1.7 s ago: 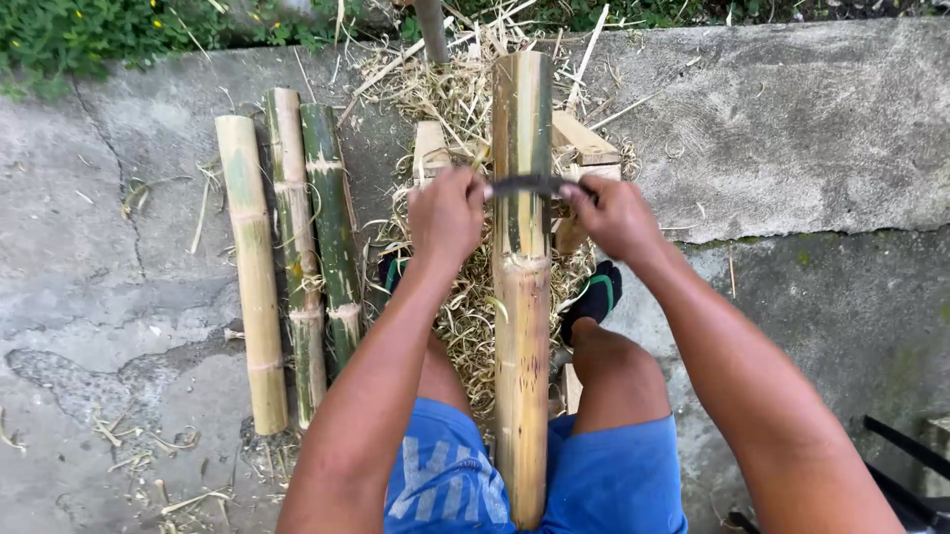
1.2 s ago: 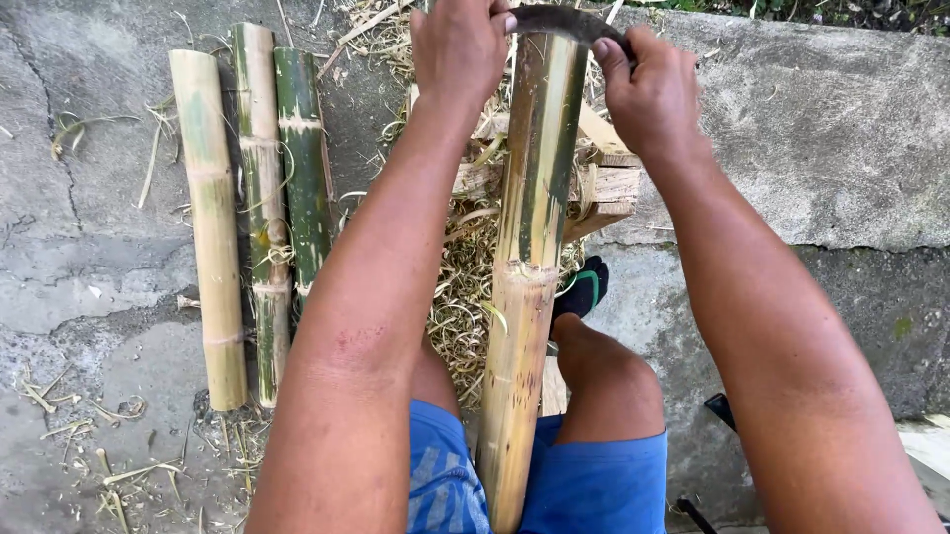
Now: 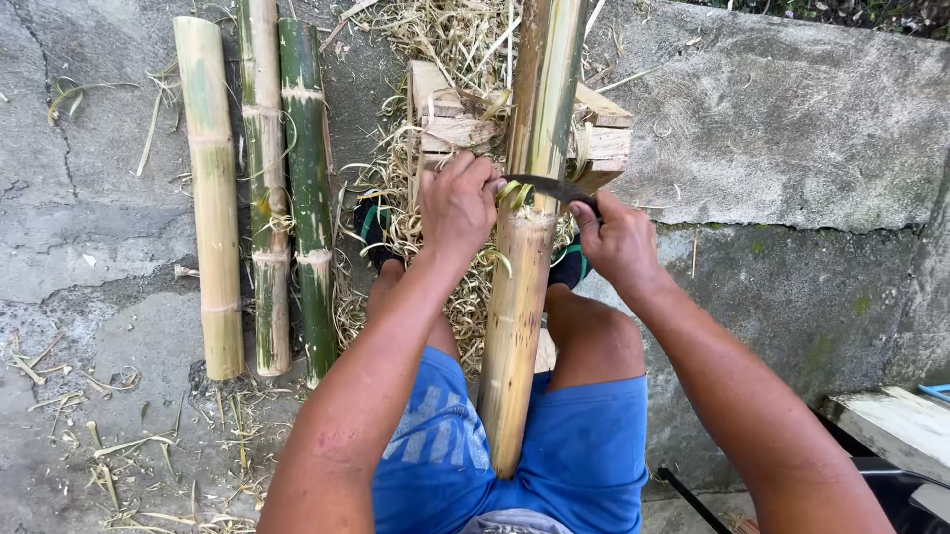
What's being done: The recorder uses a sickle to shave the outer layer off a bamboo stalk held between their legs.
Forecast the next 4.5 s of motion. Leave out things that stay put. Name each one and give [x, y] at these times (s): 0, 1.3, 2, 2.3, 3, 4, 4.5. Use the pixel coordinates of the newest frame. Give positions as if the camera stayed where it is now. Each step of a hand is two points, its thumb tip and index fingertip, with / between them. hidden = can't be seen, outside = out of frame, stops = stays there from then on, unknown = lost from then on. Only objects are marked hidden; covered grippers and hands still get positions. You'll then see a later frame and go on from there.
curved metal sickle: [558, 188] [582, 8] [555, 176] [550, 203] outside [547, 202] [558, 83]
left hand: [493, 182]/[492, 187] outside [495, 160]/[485, 175] [482, 195]/[481, 201] outside [478, 179]/[477, 186] [495, 86]/[491, 91]
right hand: [573, 206]/[589, 219] [595, 28]/[607, 59] [568, 189]/[582, 204] [565, 209]/[582, 231] [585, 6]/[601, 41] [560, 209]/[577, 223] [581, 94]/[591, 118]

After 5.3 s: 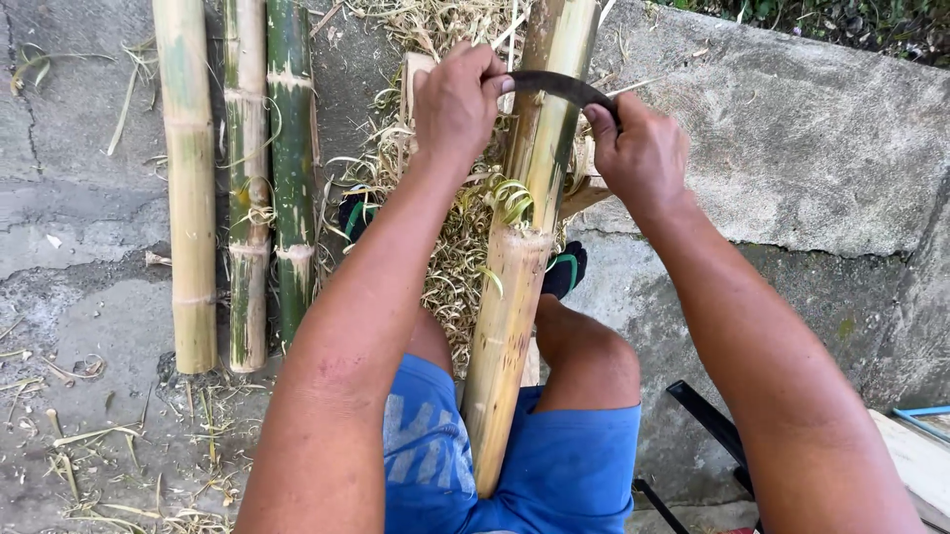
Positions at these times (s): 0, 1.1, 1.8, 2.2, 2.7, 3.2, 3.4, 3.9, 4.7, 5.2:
curved metal sickle: [573, 89] [611, 159] [617, 195] [587, 190] [580, 189] [570, 182] [560, 218] [563, 210] [563, 227] [557, 212]
left hand: [509, 73]/[500, 86] [503, 222]/[479, 182] [541, 258]/[529, 262] [513, 203]/[510, 160] [526, 172]/[517, 178] [493, 166]/[496, 172] [498, 187]/[501, 192] [502, 170]/[502, 179] [501, 202]/[498, 210] [486, 201]/[488, 211]
right hand: [593, 104]/[609, 130] [627, 215]/[605, 243] [638, 251]/[613, 272] [613, 217]/[612, 243] [594, 204]/[606, 216] [591, 205]/[594, 229] [578, 235]/[573, 259] [578, 255]/[576, 270] [582, 240]/[580, 262] [576, 226]/[582, 248]

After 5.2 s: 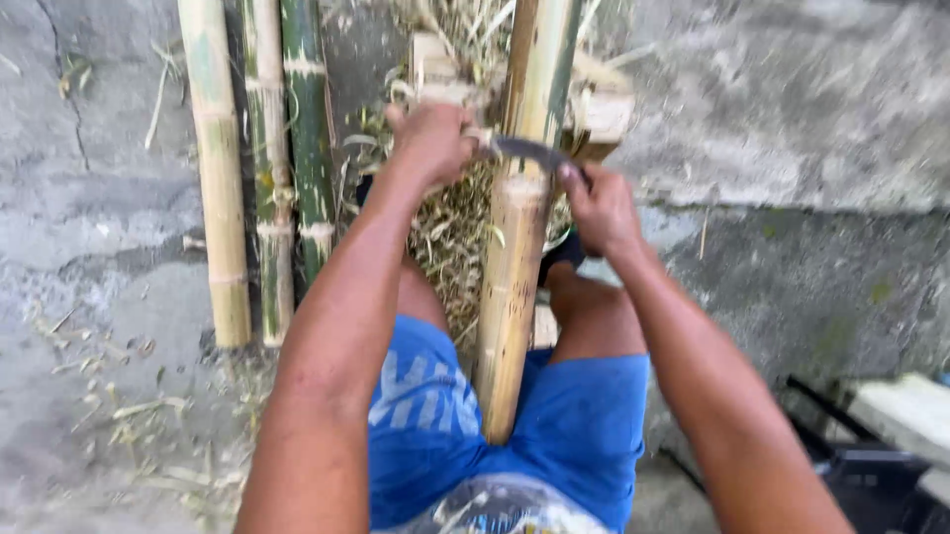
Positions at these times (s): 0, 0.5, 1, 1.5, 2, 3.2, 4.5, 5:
curved metal sickle: [543, 156] [540, 162] [564, 129] [612, 139] [616, 117] [624, 124] [625, 120] [623, 128]
left hand: [473, 150]/[476, 161] [466, 166]/[468, 167] [471, 96]/[478, 101] [543, 120]/[536, 120] [546, 114]/[542, 111] [544, 131]/[539, 132] [547, 129]/[537, 132] [539, 144]/[534, 146]
right hand: [561, 167]/[571, 192] [558, 178]/[579, 195] [585, 153]/[586, 173] [641, 162]/[648, 192] [647, 137]/[663, 173] [649, 144]/[672, 165] [654, 137]/[675, 160] [649, 145]/[675, 164]

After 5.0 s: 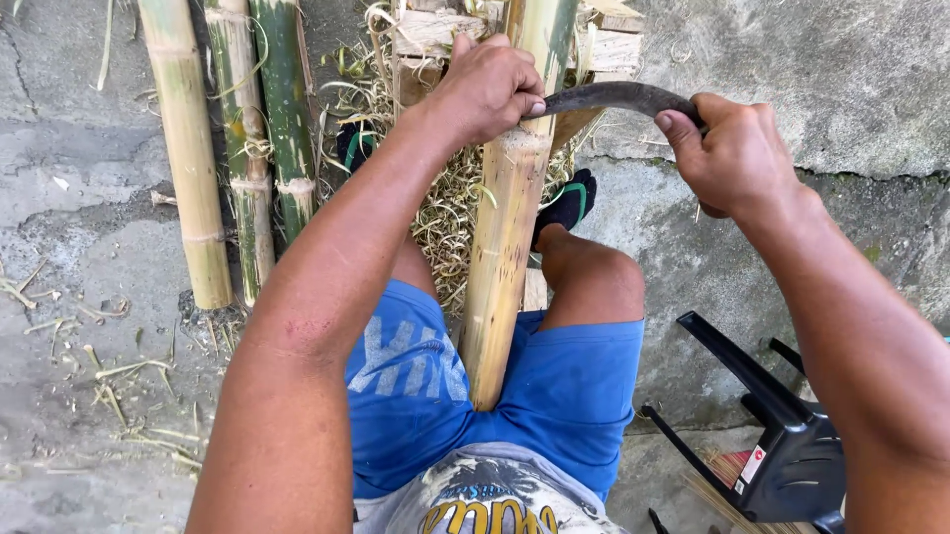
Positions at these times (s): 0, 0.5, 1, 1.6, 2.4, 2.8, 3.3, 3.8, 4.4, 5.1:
curved metal sickle: [635, 96] [644, 82] [618, 138] [623, 122] [629, 69] [629, 89] [626, 98] [624, 97] [632, 111] [629, 89]
left hand: [541, 111]/[536, 113] [550, 103]/[539, 110] [543, 120]/[532, 125] [481, 55]/[486, 50] [550, 51]/[543, 53] [548, 89]/[543, 76] [546, 95]/[535, 94] [547, 95]/[538, 94] [540, 79]/[534, 86] [550, 97]/[545, 93]
right hand: [664, 116]/[689, 137] [668, 107]/[691, 134] [652, 169]/[649, 207] [657, 165]/[645, 197] [657, 99]/[672, 138] [656, 115]/[671, 148] [651, 122]/[663, 153] [649, 132]/[653, 165] [657, 141]/[658, 176] [660, 114]/[678, 158]

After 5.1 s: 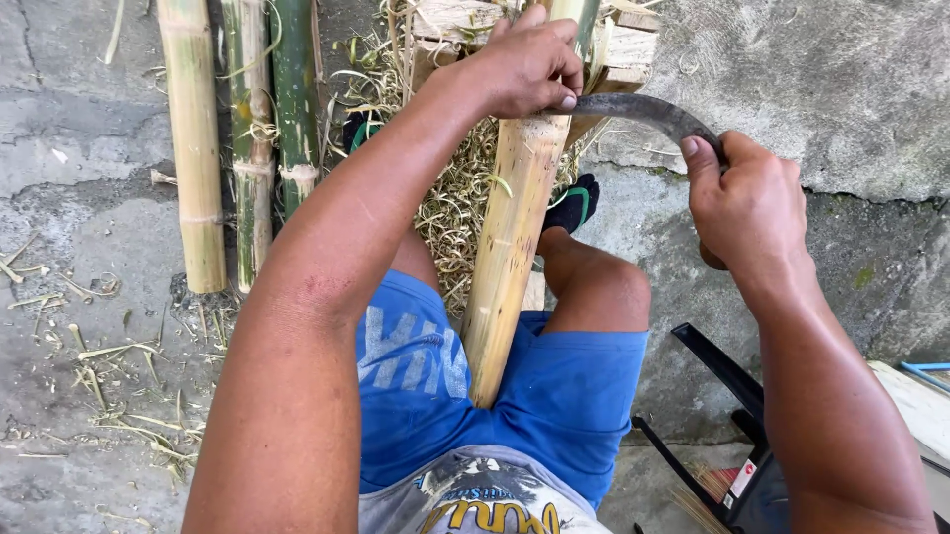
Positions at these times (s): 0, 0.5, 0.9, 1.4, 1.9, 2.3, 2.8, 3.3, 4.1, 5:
curved metal sickle: [659, 111] [660, 106] [654, 103] [653, 124] [653, 116] [637, 137] [659, 158] [670, 163] outside outside
long partly shaved bamboo stalk: [530, 147] [530, 147] [530, 147] [530, 147] [530, 147] [530, 147] [530, 147] [530, 147] [514, 187] [520, 184]
left hand: [576, 111]/[571, 107] [575, 111]/[572, 105] [569, 112]/[570, 102] [578, 114]/[570, 112] [572, 115]/[569, 107] [569, 119]/[565, 111] [542, 102]/[539, 112] [482, 96]/[465, 64] [545, 235]/[496, 172] [563, 157]/[482, 112]
right hand: [691, 139]/[703, 184] [688, 136]/[698, 182] [688, 135]/[699, 173] [684, 159]/[687, 201] [679, 147]/[701, 186] [668, 171]/[659, 209] [680, 209]/[657, 238] [683, 220]/[653, 242] [657, 27]/[668, 32] outside

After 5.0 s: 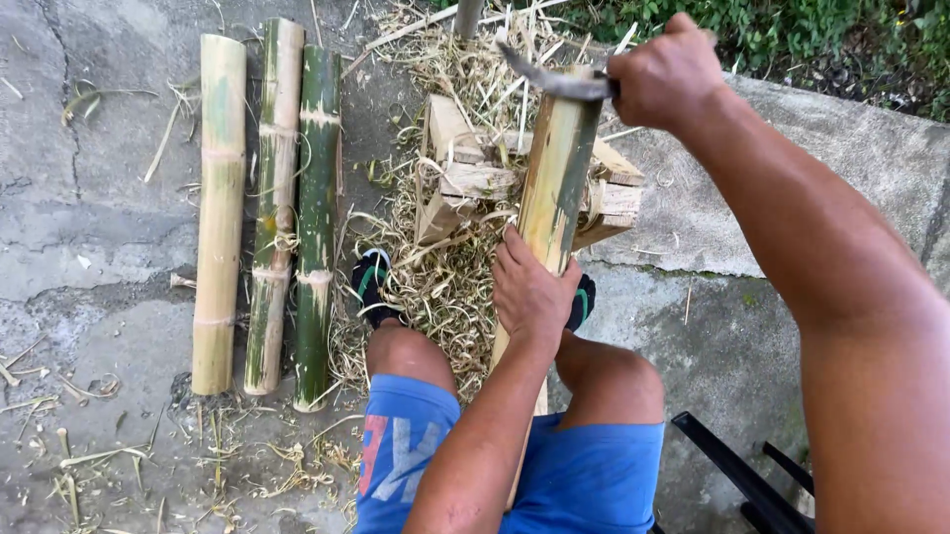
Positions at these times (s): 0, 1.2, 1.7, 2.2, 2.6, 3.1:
curved metal sickle: [568, 86] [559, 114] [602, 42] [602, 43] [564, 93] [610, 42]
right hand: [617, 90]/[632, 102] [617, 92]/[630, 106] [660, 59]/[659, 74] [642, 67]/[646, 75] [611, 93]/[624, 102] [644, 68]/[646, 69]

